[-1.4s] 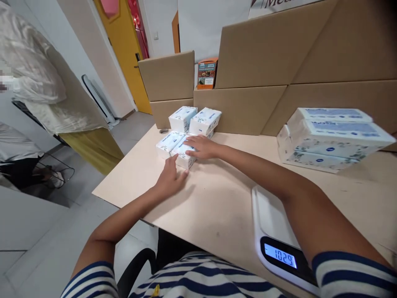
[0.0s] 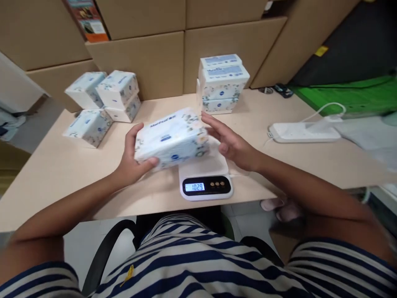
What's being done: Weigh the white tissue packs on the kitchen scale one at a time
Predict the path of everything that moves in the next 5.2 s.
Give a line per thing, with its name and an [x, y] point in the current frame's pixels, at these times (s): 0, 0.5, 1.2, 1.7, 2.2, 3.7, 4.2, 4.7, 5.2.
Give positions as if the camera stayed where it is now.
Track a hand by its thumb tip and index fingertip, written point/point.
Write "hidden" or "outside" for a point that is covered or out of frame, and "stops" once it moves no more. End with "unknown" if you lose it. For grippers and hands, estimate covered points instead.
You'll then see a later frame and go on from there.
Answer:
white floral tissue pack: [172, 139] [203, 140] [219, 116] stops
white floral tissue pack: [89, 127] [89, 127] [89, 127] [89, 127] [89, 127] [89, 127] [89, 127] [100, 136] [178, 143]
left hand: [155, 165]/[142, 126] [190, 169]/[178, 127] [166, 136]/[180, 126] [169, 137]/[183, 128] [175, 156]/[174, 125] [177, 142]/[171, 125] [106, 102]/[75, 86] [113, 143]/[85, 125] [172, 163]/[174, 122]
right hand: [215, 149]/[198, 117] [255, 128]/[233, 109] [278, 120]/[248, 103] [278, 119]/[244, 106] [242, 159]/[256, 105] [236, 124]/[235, 112] [238, 134]/[241, 117] [241, 134]/[250, 111] [243, 125]/[245, 109]

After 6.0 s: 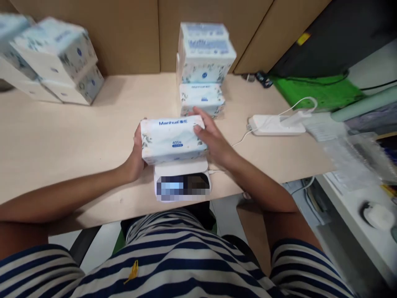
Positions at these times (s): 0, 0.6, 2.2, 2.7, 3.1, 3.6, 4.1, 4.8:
white floral tissue pack: [174, 139] [187, 139] [188, 136] [173, 152] [200, 89] [194, 93] [202, 93] [198, 92]
right hand: [191, 129]/[185, 114] [229, 123]/[202, 110] [229, 131]/[207, 106] [181, 175]/[176, 152] [203, 107]/[210, 85] [203, 108]/[204, 88] [171, 97]/[170, 87] [195, 96]/[204, 67]

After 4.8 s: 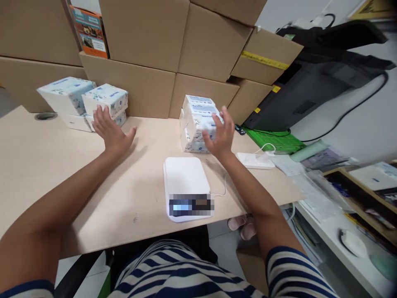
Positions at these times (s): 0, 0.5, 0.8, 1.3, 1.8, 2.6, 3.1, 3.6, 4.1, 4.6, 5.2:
white floral tissue pack: [202, 129] [212, 131] stops
white floral tissue pack: [105, 99] [106, 103] [109, 101] [142, 119] [171, 138] [196, 152] [195, 154] stops
left hand: [140, 129]/[107, 109] [122, 125]/[88, 108] [120, 118]/[81, 97] [138, 115]/[112, 99] [168, 148]/[153, 116] [186, 165]/[172, 136] [167, 160]/[168, 137] [166, 153]/[175, 135] [173, 143]/[179, 142] [172, 139]/[184, 144] [172, 140]/[186, 141]
right hand: [203, 132]/[209, 115] [222, 149]/[238, 135] [222, 148]/[237, 135] [218, 150]/[230, 135] [211, 159]/[205, 151] [231, 158]/[216, 151] [225, 161]/[209, 141] unknown

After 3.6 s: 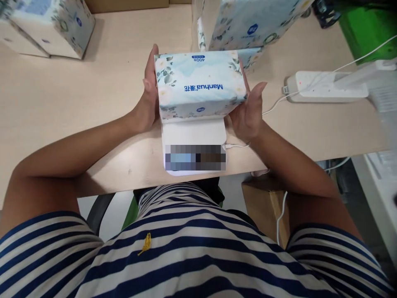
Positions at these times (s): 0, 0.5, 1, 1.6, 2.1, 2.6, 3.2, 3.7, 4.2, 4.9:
white floral tissue pack: [200, 84] [202, 84] [203, 85] [203, 85] [202, 85] [257, 84] outside outside outside outside
left hand: [140, 81]/[165, 39] [154, 56]/[174, 57] [154, 47]/[183, 60] [156, 51]/[186, 53] [159, 50]/[183, 60] [145, 73]/[164, 78] [155, 50]/[158, 71] [149, 47]/[155, 70] [150, 48]/[153, 61] [144, 64]/[164, 76]

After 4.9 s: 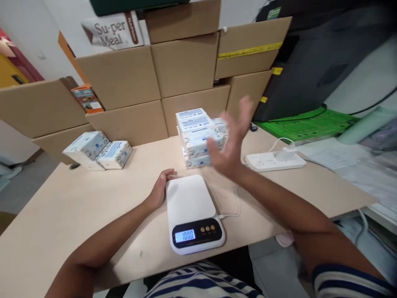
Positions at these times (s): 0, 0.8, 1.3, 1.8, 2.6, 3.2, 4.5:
white floral tissue pack: [86, 147] [91, 151] [135, 165] [193, 184] [195, 184] [196, 181] [189, 186]
left hand: [162, 173]/[173, 172] [94, 150]/[62, 147] unknown
right hand: [212, 137]/[217, 117] [207, 184]/[202, 165] [213, 174]/[213, 158] [224, 165]/[199, 158] [219, 167]/[204, 158] [229, 160]/[208, 153] [213, 184]/[200, 157]

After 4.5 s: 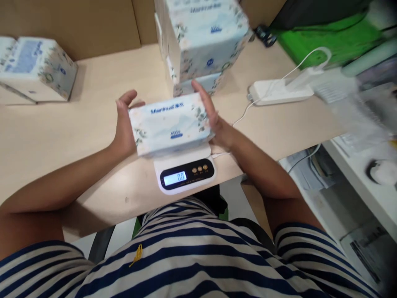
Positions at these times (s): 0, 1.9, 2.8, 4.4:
white floral tissue pack: [172, 124] outside outside outside
left hand: [112, 102]/[135, 96] [117, 93]/[130, 96] [135, 104]/[140, 102] unknown
right hand: [214, 115]/[189, 78] [207, 7]/outside [238, 15]/outside [252, 84]/[298, 40]

